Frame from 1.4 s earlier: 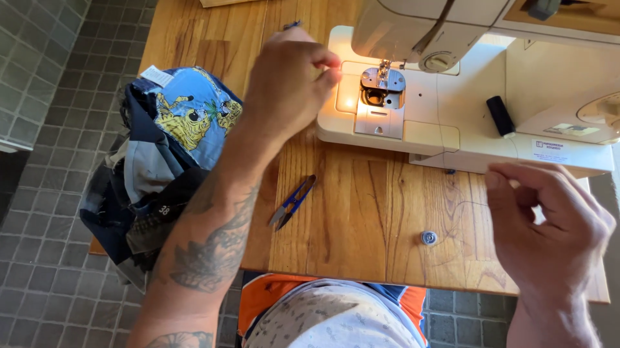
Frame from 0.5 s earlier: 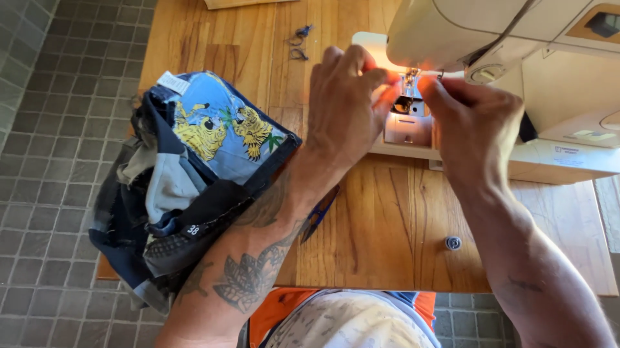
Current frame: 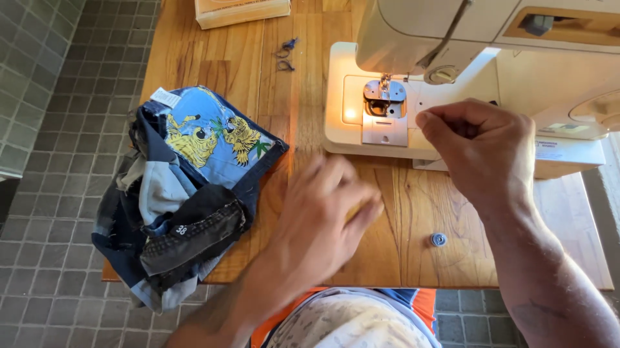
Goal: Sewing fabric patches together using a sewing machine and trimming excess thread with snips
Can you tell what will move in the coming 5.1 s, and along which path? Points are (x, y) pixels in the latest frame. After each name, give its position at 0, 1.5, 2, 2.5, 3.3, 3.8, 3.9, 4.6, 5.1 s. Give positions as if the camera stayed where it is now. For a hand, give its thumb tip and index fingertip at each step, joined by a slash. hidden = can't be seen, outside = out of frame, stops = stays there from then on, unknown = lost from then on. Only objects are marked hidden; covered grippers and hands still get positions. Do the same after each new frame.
dark navy thread spool: (493, 103) (493, 103) (510, 152) (458, 332) (430, 319) (423, 308) (422, 291) (416, 302) (419, 284)
left hand: (380, 206)/(371, 205) outside (184, 331)/(165, 309) (442, 340)/(442, 297) (420, 319)/(421, 288) (412, 308)/(411, 284) (406, 296)/(408, 266) (402, 305)/(408, 281) (400, 292)/(402, 266)
right hand: (422, 117)/(425, 117) (497, 193)/(484, 184) (513, 156)/(519, 139) (442, 311)/(459, 305) (463, 335)/(455, 325) (462, 294)/(458, 304) (433, 337)/(425, 334) (442, 291)/(434, 301) (420, 322)/(414, 332)

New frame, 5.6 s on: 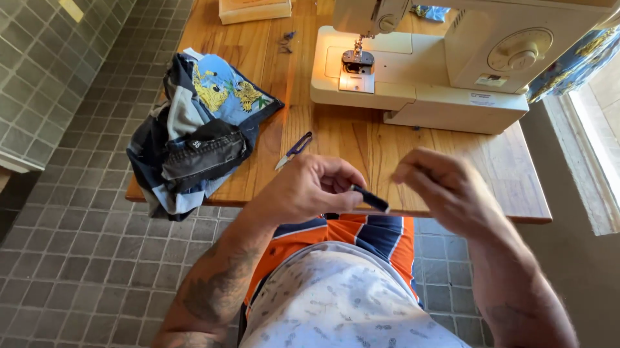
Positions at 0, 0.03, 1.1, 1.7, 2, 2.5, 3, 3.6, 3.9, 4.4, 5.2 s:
dark navy thread spool: (371, 199) (370, 193) (374, 186) (376, 163) (368, 155) (368, 169) (366, 165) (363, 151) (361, 145) (350, 135) (351, 155)
left hand: (358, 197)/(362, 183) (359, 198)/(362, 185) (366, 188)/(369, 174) (364, 170)/(366, 156) (358, 166)/(359, 155) (357, 174)/(360, 161) (358, 172)/(359, 157) (351, 159)/(353, 146) (351, 158)/(353, 146) (342, 144)/(340, 132) (346, 164)/(346, 156)
right hand: (397, 176)/(391, 191) (401, 168)/(394, 184) (394, 166)/(389, 178) (376, 191)/(371, 198) (371, 201)/(364, 208) (375, 188)/(372, 196) (382, 163)/(377, 167) (366, 194)/(368, 202) (364, 197)/(361, 202) (357, 195)/(357, 201) (369, 159)/(366, 166)

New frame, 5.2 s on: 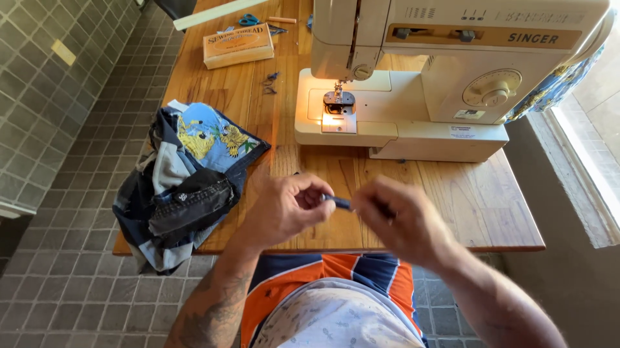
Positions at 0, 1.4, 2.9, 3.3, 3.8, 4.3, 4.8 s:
dark navy thread spool: (337, 202) (348, 217) (356, 183) (370, 178) (374, 211) (368, 177) (378, 169)
left hand: (333, 212)/(332, 202) (336, 223)/(339, 205) (340, 193)/(346, 178) (353, 185)/(359, 172) (361, 205)/(368, 191) (357, 180)/(363, 169) (359, 174)/(365, 159)
right hand: (354, 207)/(352, 214) (363, 208)/(360, 216) (353, 228)/(349, 233) (361, 220)/(356, 224) (385, 196)/(381, 202) (379, 206)/(372, 216) (361, 220)/(356, 223)

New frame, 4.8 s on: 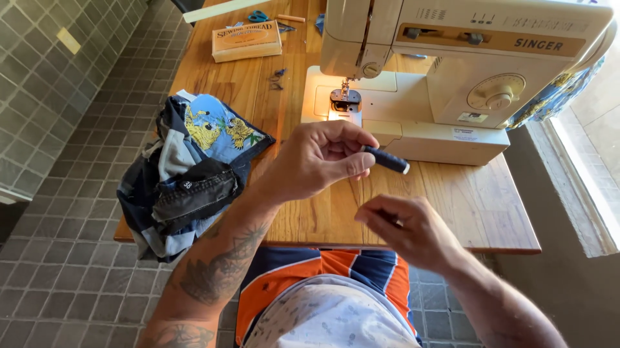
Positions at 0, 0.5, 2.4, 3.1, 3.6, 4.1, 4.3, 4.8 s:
dark navy thread spool: (387, 159) (393, 135) (514, 13) hidden hidden hidden hidden hidden
small metal bobbin: (394, 206) (394, 206) (394, 206) (394, 206) (394, 206) (385, 196) (361, 196) (323, 189)
left hand: (368, 164)/(374, 149) (373, 140)/(379, 134) (416, 134)/(415, 146) (346, 206)/(345, 218) (379, 218)/(385, 196) (388, 207)/(391, 186) (365, 206)/(362, 186) (326, 198)/(325, 182)
right hand: (366, 211)/(361, 214) (456, 135)/(451, 107) (531, 21)/(529, 15) unknown

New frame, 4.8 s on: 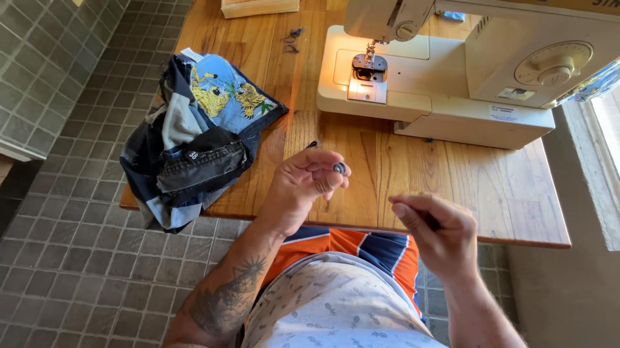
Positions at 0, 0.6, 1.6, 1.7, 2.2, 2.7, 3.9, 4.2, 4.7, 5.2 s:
small metal bobbin: (339, 168) (342, 164) (377, 218) (369, 201) (389, 197) (494, 172) (392, 209) (388, 209) (383, 209) (382, 200)
left hand: (342, 179)/(341, 161) (340, 168)/(345, 160) (373, 225)/(385, 208) (369, 209)/(378, 190) (365, 202)/(372, 189) (343, 235)/(345, 232) (393, 218)/(392, 216) (390, 216)/(386, 212) (382, 215)/(385, 211) (386, 205)/(384, 201)
right hand: (391, 208)/(389, 206) (383, 242)/(384, 231) (383, 170)/(430, 118) (390, 184)/(424, 144) (384, 203)/(386, 189) (501, 178)/(488, 167) (389, 218)/(393, 202) (382, 214)/(387, 204) (375, 216)/(375, 201) (375, 207)/(383, 195)

